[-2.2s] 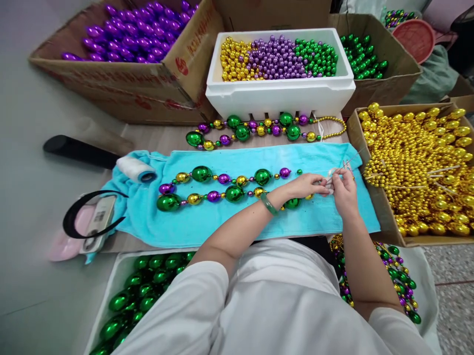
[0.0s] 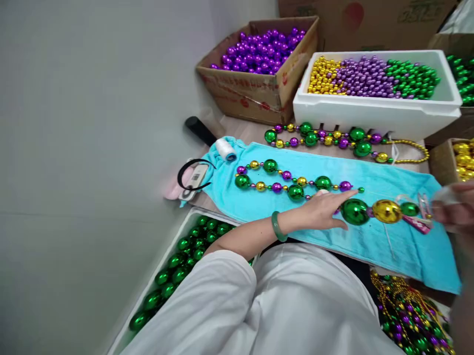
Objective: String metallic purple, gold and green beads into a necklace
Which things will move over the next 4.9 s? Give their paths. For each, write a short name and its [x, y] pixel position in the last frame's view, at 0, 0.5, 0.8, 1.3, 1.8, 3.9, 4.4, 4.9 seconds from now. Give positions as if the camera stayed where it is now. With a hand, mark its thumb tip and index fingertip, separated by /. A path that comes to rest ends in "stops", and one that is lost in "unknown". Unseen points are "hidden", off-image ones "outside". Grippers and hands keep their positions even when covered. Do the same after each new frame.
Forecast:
large purple, gold and green bead necklace: [296, 189] [298, 188] [270, 169] [299, 163] [293, 169] [344, 174] stops
left hand: [352, 226]/[364, 193] [275, 195]/[278, 195] [258, 172]/[254, 172] [306, 185]/[311, 175] [336, 208]/[335, 210] unknown

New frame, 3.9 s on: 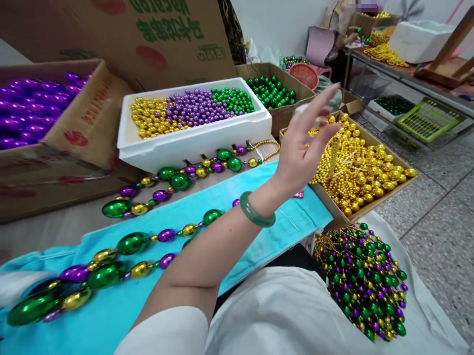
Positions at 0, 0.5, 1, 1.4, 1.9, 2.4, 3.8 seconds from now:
strand of small gold beads: hidden [318, 156] [300, 154] [301, 154] [355, 122] [341, 92] [297, 133]
left hand: [337, 123]/[343, 112] [320, 121]/[328, 132] [281, 109]/[285, 121] [276, 97]/[281, 108] unknown

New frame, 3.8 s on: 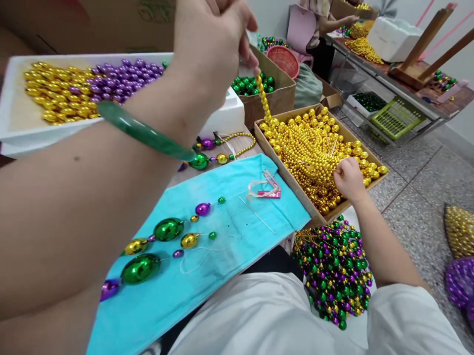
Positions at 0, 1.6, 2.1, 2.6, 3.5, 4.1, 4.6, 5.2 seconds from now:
strand of small gold beads: [273, 128] [340, 156] [310, 165] [268, 179] [266, 205] [275, 201] [249, 214] [256, 210]
right hand: [336, 172]/[337, 176] [369, 130]/[373, 132] unknown

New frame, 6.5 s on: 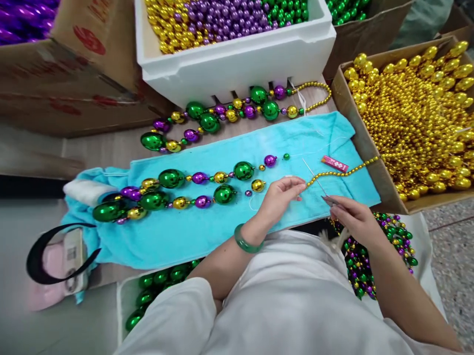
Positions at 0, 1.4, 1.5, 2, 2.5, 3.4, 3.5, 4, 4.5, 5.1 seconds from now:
strand of small gold beads: [341, 175] [337, 176] [340, 176] [340, 176] [330, 174] [327, 177] [327, 178] [332, 178] [337, 177] [336, 178]
small scissors with wrapped handles: [333, 208] [320, 201] [315, 202] [315, 200] [338, 164] [379, 206] [377, 234] [359, 240] [337, 163] [335, 169]
left hand: [307, 186]/[306, 187] [298, 179]/[297, 179] [300, 182]/[299, 182] [303, 187]/[301, 188] [299, 185]/[296, 186] [281, 178]/[281, 178] [282, 176]/[281, 176] [286, 175]/[284, 174] [294, 188]/[293, 189] [299, 184]/[302, 186]
right hand: [334, 207]/[325, 200] [317, 189]/[310, 192] [313, 191]/[307, 195] [310, 190]/[308, 196] [325, 161]/[326, 163] [352, 210]/[364, 212] [361, 238]/[373, 244] [346, 240]/[345, 234] [329, 159]/[321, 153] [296, 192]/[294, 187]

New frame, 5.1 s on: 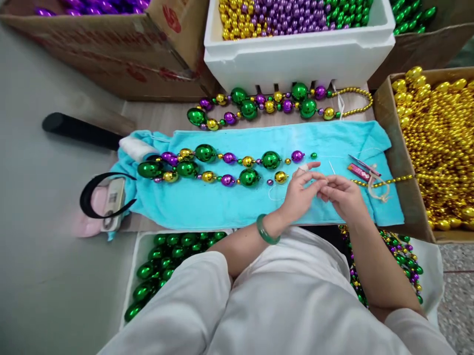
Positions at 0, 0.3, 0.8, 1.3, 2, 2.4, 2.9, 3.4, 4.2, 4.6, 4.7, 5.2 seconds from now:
left hand: [325, 182]/[327, 185] [304, 172]/[308, 173] [306, 203]/[304, 204] [311, 196]/[311, 197] [314, 185]/[317, 187] [316, 184]/[317, 186] [317, 185]/[315, 188] [323, 194]/[319, 199] [325, 173]/[325, 172] [329, 184]/[328, 185] [330, 183]/[328, 184] [316, 165]/[319, 163]
right hand: [321, 190]/[319, 184] [342, 176]/[343, 177] [346, 182]/[348, 184] [319, 189]/[320, 192] [311, 193]/[312, 195] [314, 191]/[315, 194] [313, 190]/[314, 189] [321, 189]/[319, 190] [330, 178]/[327, 182] [335, 175]/[332, 179] [333, 174]/[331, 178] [341, 173]/[337, 177]

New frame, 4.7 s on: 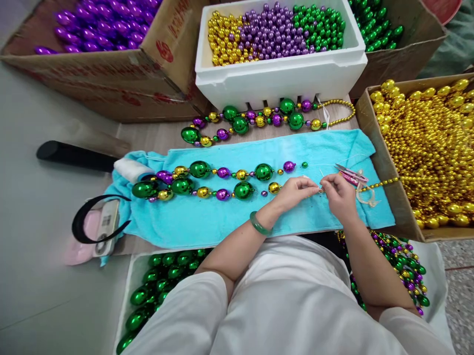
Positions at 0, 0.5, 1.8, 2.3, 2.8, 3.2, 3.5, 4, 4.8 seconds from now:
strand of small gold beads: [359, 189] [351, 189] [360, 190] [361, 190] [357, 191] [354, 191] [354, 191] [360, 189] [335, 193]
left hand: [321, 191]/[320, 192] [306, 175]/[309, 173] [322, 190]/[321, 190] [323, 187]/[320, 189] [316, 183]/[316, 188] [311, 177]/[311, 182] [314, 178]/[313, 184] [318, 183]/[316, 186] [283, 190]/[280, 191]
right hand: [323, 182]/[322, 186] [330, 181]/[326, 185] [320, 183]/[318, 186] [320, 180]/[320, 183] [318, 179]/[319, 181] [318, 182]/[319, 183] [318, 185]/[316, 182] [333, 180]/[332, 184] [342, 192]/[337, 188]

